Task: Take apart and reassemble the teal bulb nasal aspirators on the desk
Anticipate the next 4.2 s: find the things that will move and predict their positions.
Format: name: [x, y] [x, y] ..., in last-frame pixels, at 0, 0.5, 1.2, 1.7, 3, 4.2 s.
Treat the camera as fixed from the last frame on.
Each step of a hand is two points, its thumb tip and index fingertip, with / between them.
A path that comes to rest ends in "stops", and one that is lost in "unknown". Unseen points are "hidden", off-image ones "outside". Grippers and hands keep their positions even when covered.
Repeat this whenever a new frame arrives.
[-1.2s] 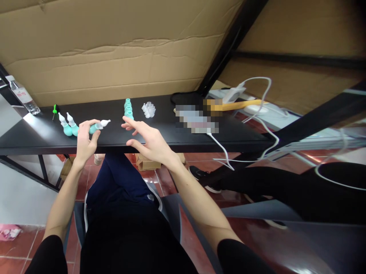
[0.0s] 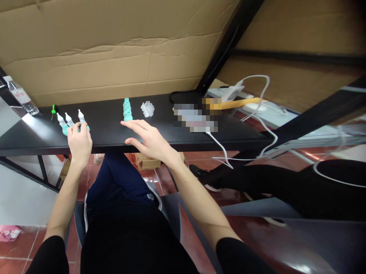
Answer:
teal aspirator bulb: [128, 117] [128, 117] [128, 117] [128, 117] [127, 120] [106, 135]
left hand: [87, 130]/[89, 127] [85, 131]/[91, 127] [85, 131]/[90, 128] [85, 130]/[89, 127] [104, 136]/[104, 126] [110, 137]/[111, 132]
right hand: [125, 139]/[117, 124] [125, 140]/[117, 126] [124, 140]/[116, 128] [124, 141]/[117, 129] [128, 133]/[121, 124] [151, 122]/[152, 112]

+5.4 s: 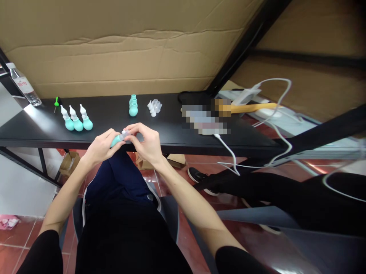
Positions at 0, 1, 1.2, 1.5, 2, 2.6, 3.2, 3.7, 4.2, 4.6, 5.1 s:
teal aspirator bulb: [116, 141] [114, 147] [114, 140] [104, 132] [108, 134] [114, 139] [115, 142] [120, 135] [101, 123] [106, 126] [102, 122]
clear plastic collar: [124, 135] [124, 143] [125, 134] [112, 127] [117, 131] [124, 135] [124, 138] [126, 132] [99, 117] [100, 119] [102, 116]
white pointed nozzle tip: hidden hidden hidden hidden hidden [132, 134] [129, 137] [133, 128] [98, 110] [94, 114] [102, 108]
left hand: [124, 142]/[121, 139] [130, 150]/[127, 150] [124, 139]/[121, 140] [110, 131]/[110, 131] [114, 134]/[115, 131] [123, 140]/[121, 136] [125, 143]/[120, 139] [122, 137]/[125, 131] [107, 125]/[105, 124] [110, 127]/[107, 123] [104, 128]/[109, 122]
right hand: [125, 133]/[125, 138] [127, 146]/[126, 150] [136, 133]/[132, 131] [156, 122]/[153, 114] [152, 121]/[149, 114] [127, 135]/[126, 134] [123, 139]/[125, 136] [129, 132]/[130, 114] [119, 143]/[112, 135] [124, 139]/[118, 131] [125, 139]/[118, 131]

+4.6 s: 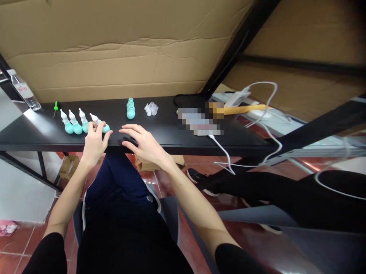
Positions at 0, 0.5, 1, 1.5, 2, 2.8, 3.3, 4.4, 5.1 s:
teal aspirator bulb: [105, 129] [101, 125] [101, 125] [98, 125] [98, 125] [97, 127] stops
white pointed nozzle tip: [94, 118] [101, 112] [99, 112] [95, 112] [96, 112] [94, 113] stops
left hand: [109, 130]/[106, 126] [103, 131]/[108, 125] [107, 133]/[107, 125] [103, 132]/[103, 126] [103, 134]/[103, 126] [105, 134]/[103, 127] stops

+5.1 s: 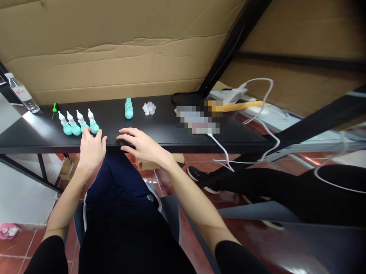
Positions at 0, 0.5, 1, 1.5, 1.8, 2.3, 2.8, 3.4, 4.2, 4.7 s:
teal aspirator bulb: [129, 113] [129, 113] [127, 114] [128, 116] [122, 122] [113, 134] [115, 135] [118, 136] [116, 137] [115, 138]
clear plastic collar: hidden hidden hidden hidden hidden [151, 108] [148, 111] [128, 134] [125, 134] [123, 134]
left hand: [104, 137]/[101, 131] [104, 137]/[102, 129] [108, 138]/[105, 136] [113, 139]/[113, 131] [116, 138]/[115, 124] [114, 139]/[115, 132] [114, 140]/[116, 132] [115, 141]/[118, 132] stops
right hand: [122, 147]/[115, 141] [135, 130]/[132, 124] [132, 113]/[125, 112] [135, 115]/[131, 116] [128, 124]/[129, 123] [152, 109]/[148, 108] [144, 114]/[147, 112] [128, 137]/[128, 135] [125, 132]/[123, 136] [126, 133]/[118, 137]

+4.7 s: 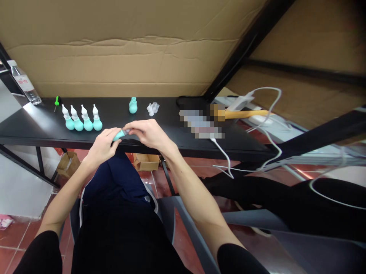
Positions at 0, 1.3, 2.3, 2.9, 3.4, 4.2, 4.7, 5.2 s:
clear plastic collar: [126, 132] [128, 131] [126, 131] [126, 130] [126, 130] [124, 131] [120, 129] [120, 127]
white pointed nozzle tip: hidden [153, 107] [132, 128] [131, 129] [131, 128] [129, 129] [124, 127] [124, 124]
left hand: [118, 140]/[123, 131] [118, 139]/[122, 130] [118, 139]/[122, 130] [118, 139]/[122, 130] [119, 139]/[122, 129] [117, 138]/[121, 129] [115, 137]/[117, 129] [117, 136]/[116, 124]
right hand: [129, 131]/[121, 134] [150, 107]/[150, 108] [131, 129]/[136, 128] [131, 128]/[138, 130] [133, 127]/[127, 128] [131, 127]/[126, 131] [125, 124]/[121, 127] [122, 124]/[121, 124]

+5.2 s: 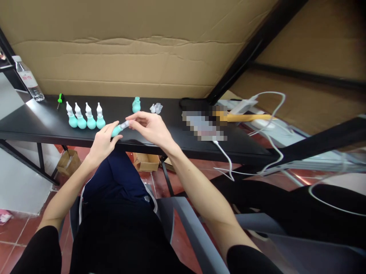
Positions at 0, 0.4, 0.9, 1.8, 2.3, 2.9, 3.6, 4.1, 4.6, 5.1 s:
teal aspirator bulb: [116, 131] [114, 118] [109, 122] stops
teal aspirator bulb: [136, 107] [136, 107] [136, 107] [136, 107] [135, 104] [122, 132] [123, 134] [124, 140] [120, 144] [120, 144]
clear plastic collar: [123, 126] [117, 109] [109, 115] stops
white pointed nozzle tip: [128, 123] [119, 102] [109, 108] stops
clear plastic collar: hidden hidden hidden hidden hidden [157, 108] [140, 128] [132, 136] [125, 141] [125, 141]
left hand: [120, 134]/[119, 122] [119, 137]/[116, 127] [120, 143]/[118, 137] [121, 143]/[118, 139] [122, 142]/[119, 133] [119, 138]/[121, 131] [125, 139]/[125, 132] [127, 141]/[127, 139] [127, 143]/[117, 146] [128, 145]/[116, 144]
right hand: [126, 123]/[124, 123] [117, 105]/[112, 102] [111, 110]/[106, 108] [145, 98]/[143, 97] [135, 105]/[138, 107] [154, 107]/[153, 110] [142, 127]/[143, 127] [134, 135]/[132, 136] [125, 142]/[123, 142] [123, 145]/[121, 143]

